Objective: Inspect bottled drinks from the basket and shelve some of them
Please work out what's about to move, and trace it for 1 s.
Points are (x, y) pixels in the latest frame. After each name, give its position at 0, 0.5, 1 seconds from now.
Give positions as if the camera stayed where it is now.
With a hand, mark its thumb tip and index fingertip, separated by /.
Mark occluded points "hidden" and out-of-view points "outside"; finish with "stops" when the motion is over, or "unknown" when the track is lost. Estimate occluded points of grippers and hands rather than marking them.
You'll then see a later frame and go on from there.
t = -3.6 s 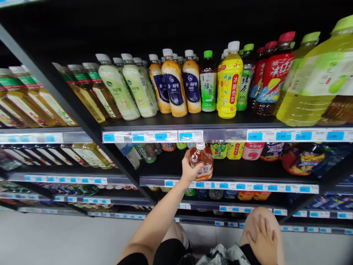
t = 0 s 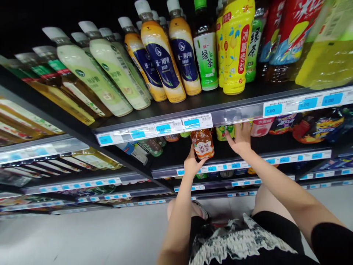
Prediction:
left hand: (206, 158)/(193, 143) (206, 157)/(193, 143) (207, 147)/(196, 136)
right hand: (227, 132)/(230, 120) (215, 124)/(219, 114) (216, 122)/(220, 115)

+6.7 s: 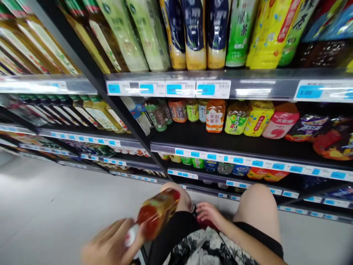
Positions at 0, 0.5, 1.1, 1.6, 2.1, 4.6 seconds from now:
gold and red energy drink bottle: (156, 213) (214, 198) (207, 205) (207, 197) (207, 196) (211, 196)
left hand: (149, 219)/(146, 221) (196, 188)/(194, 191) (197, 181)/(198, 185) (198, 185)/(199, 177) (195, 183)/(199, 177) (198, 179)/(208, 180)
right hand: (203, 209)/(194, 210) (237, 199)/(216, 203) (218, 207)/(209, 214) (221, 202)/(204, 209) (219, 204)/(206, 207) (220, 208)/(216, 195)

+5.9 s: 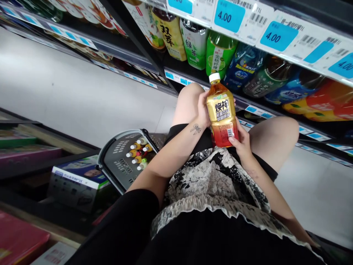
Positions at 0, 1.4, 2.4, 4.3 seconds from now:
right hand: (228, 137)/(232, 115) (234, 133)/(233, 114) (233, 133)/(233, 114) (219, 138)/(227, 117)

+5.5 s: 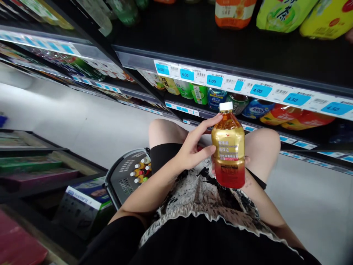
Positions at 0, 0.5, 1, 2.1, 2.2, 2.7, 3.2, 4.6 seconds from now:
gold and red energy drink bottle: (229, 149) (224, 148) (220, 147) (210, 136) (209, 138) (212, 140) (211, 140) (183, 139)
left hand: (217, 151)/(224, 119) (205, 150)/(214, 133) (211, 141)/(216, 120) (214, 152)/(214, 121) (211, 154)/(216, 124) (212, 142)/(219, 134) (210, 144)/(217, 135) (172, 121)/(175, 129)

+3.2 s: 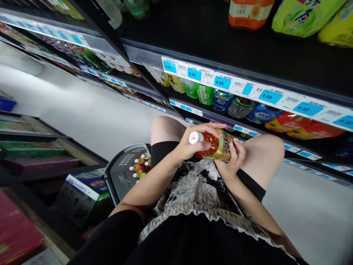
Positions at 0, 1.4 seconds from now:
gold and red energy drink bottle: (214, 144) (185, 140)
left hand: (213, 148)/(221, 139) (176, 122)/(178, 131)
right hand: (217, 151)/(229, 144) (193, 150)/(202, 131)

